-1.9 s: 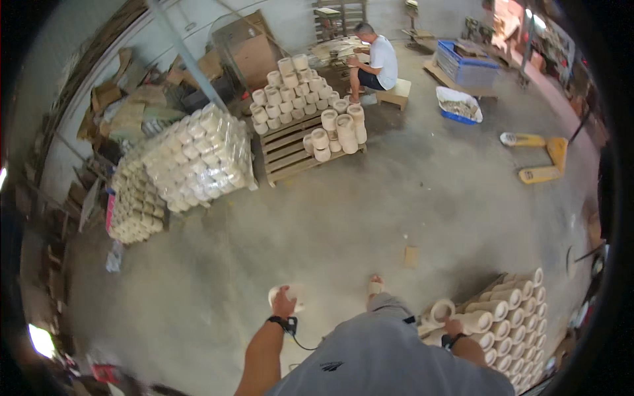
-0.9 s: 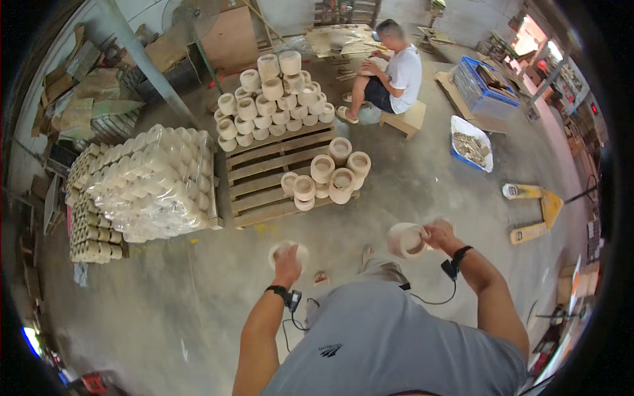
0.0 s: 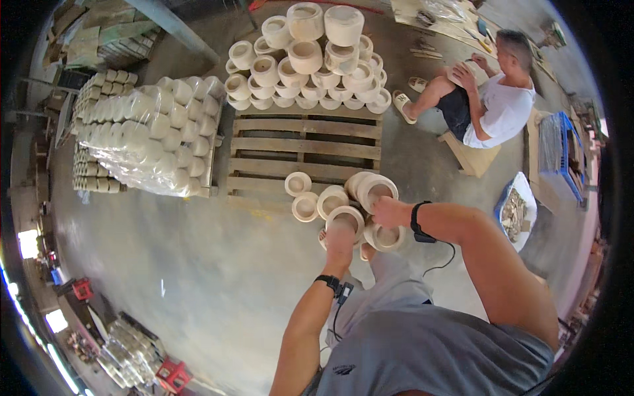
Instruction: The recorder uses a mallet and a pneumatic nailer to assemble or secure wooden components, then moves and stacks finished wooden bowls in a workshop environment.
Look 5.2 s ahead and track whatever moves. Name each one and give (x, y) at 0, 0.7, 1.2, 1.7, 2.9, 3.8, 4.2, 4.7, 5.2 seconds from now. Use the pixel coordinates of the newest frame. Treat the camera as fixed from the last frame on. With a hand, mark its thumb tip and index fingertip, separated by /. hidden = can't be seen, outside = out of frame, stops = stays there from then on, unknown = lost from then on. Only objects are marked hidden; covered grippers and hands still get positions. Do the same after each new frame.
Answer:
left hand: (350, 240)/(352, 233) (352, 251)/(353, 241) (351, 242)/(355, 231) (362, 247)/(359, 229) (318, 325)/(321, 326) (364, 358)/(367, 355) (348, 362)/(351, 358) (340, 367)/(343, 365) (289, 391)/(291, 388)
right hand: (385, 225)/(384, 219) (384, 222)/(374, 216) (384, 222)/(373, 213) (391, 224)/(377, 209) (411, 237)/(409, 236) (318, 313)/(321, 306) (268, 284)/(267, 277) (220, 350)/(221, 345) (209, 337)/(207, 332)

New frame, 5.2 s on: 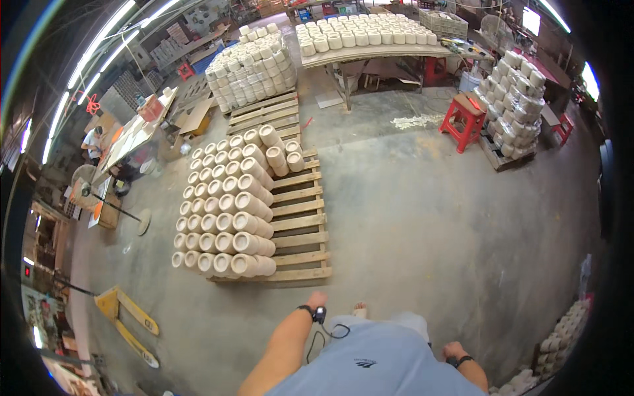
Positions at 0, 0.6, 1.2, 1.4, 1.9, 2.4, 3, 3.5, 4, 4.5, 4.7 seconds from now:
left hand: (326, 300)/(325, 300) (334, 264)/(331, 263) (333, 185)/(331, 187) (340, 141)/(340, 147) (325, 164)/(326, 168) (310, 137)/(310, 140) (285, 113)/(284, 116) (276, 111)/(275, 114) (258, 105)/(260, 106) (248, 100)/(249, 102) (246, 101)/(245, 102)
right hand: (440, 354)/(443, 353) (453, 227)/(454, 231) (449, 203)/(450, 206) (444, 177)/(446, 181) (406, 120)/(407, 124) (391, 106)/(394, 109) (318, 67)/(319, 69) (304, 63)/(305, 64) (308, 69)/(311, 71) (297, 55)/(300, 58) (297, 56)/(300, 59)

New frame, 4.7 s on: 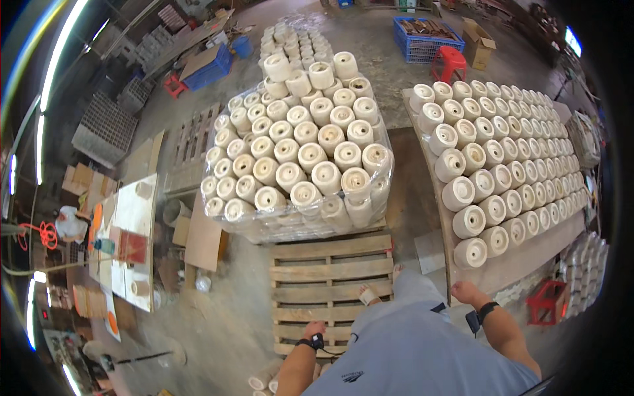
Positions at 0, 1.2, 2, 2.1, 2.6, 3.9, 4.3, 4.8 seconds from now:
left hand: (325, 331)/(323, 330) (308, 290)/(308, 296) (283, 205)/(280, 204) (288, 186)/(282, 183) (316, 142)/(305, 133) (314, 148)/(307, 138) unknown
right hand: (452, 289)/(454, 288) (433, 227)/(435, 230) (435, 208)/(438, 212) (431, 210)/(434, 212) (436, 184)/(439, 187) (352, 75)/(347, 62) (347, 73)/(344, 62) (339, 73)/(333, 63)

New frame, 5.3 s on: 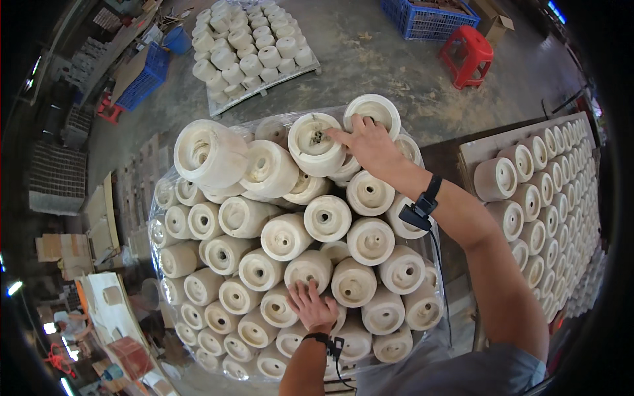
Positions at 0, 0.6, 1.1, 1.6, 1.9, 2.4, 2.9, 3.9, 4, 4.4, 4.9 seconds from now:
wooden bowl with center hole: (372, 120) (399, 134) (494, 281) (483, 392) outside outside outside outside outside outside outside
wooden bowl with dark cracked center: (317, 144) (338, 162) (445, 315) (445, 392) outside (430, 380) (444, 387) (437, 389) stops
left hand: (328, 299)/(312, 281) (328, 298)/(313, 281) (321, 295)/(308, 278) (428, 393)/(437, 357) outside/(451, 387) (430, 392)/(427, 375) outside/(441, 380) outside/(434, 380) outside/(436, 380) outside/(434, 378) outside/(434, 378)
right hand: (354, 145)/(331, 132) (383, 169)/(368, 156) (482, 316)/(471, 316) outside outside outside outside outside outside outside outside

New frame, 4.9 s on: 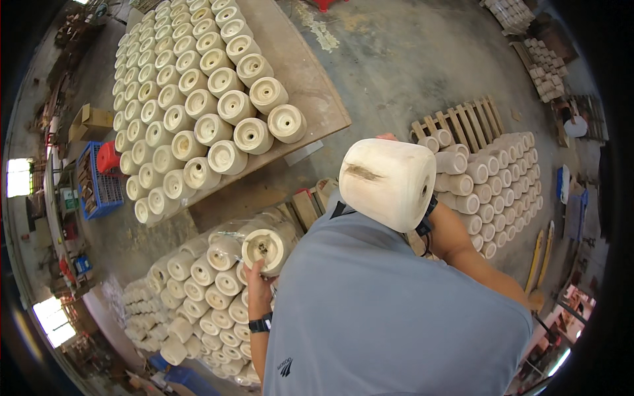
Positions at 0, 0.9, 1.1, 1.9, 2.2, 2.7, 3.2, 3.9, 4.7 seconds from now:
wooden bowl with center hole: (387, 184) (374, 167) (349, 135) (318, 104) stops
wooden bowl with dark cracked center: (267, 251) (269, 248) (270, 249) (277, 244) (275, 207) (294, 111) (299, 71) (292, 74) (292, 74)
left hand: (260, 261)/(253, 254) (264, 257)/(257, 250) (266, 258)/(258, 254) (277, 252)/(269, 252) (273, 215)/(260, 217) (259, 189)/(255, 184) (312, 295)/(317, 295) (402, 289)/(400, 285) (439, 289)/(437, 285)
right hand: (399, 153)/(378, 153) (387, 118)/(368, 126) (347, 110)/(347, 105) (313, 121)/(301, 106) (300, 170)/(292, 151) (313, 102)/(305, 101) (304, 68)/(306, 67) (352, 171)/(349, 170) (354, 232)/(355, 226)

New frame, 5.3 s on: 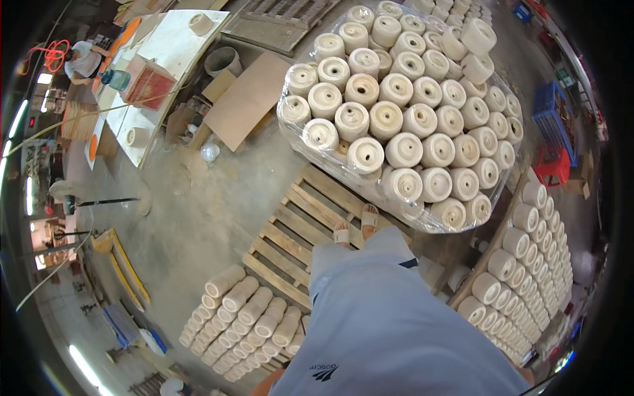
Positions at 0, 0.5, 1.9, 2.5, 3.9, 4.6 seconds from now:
left hand: (293, 321)/(294, 318) (314, 325)/(315, 321) (208, 213)/(209, 209) (169, 146)/(175, 142) outside outside
right hand: (408, 277)/(406, 277) (404, 260)/(403, 262) (302, 194)/(308, 201) (264, 185)/(269, 193) (314, 7)/(316, 14) (463, 40)/(482, 41)

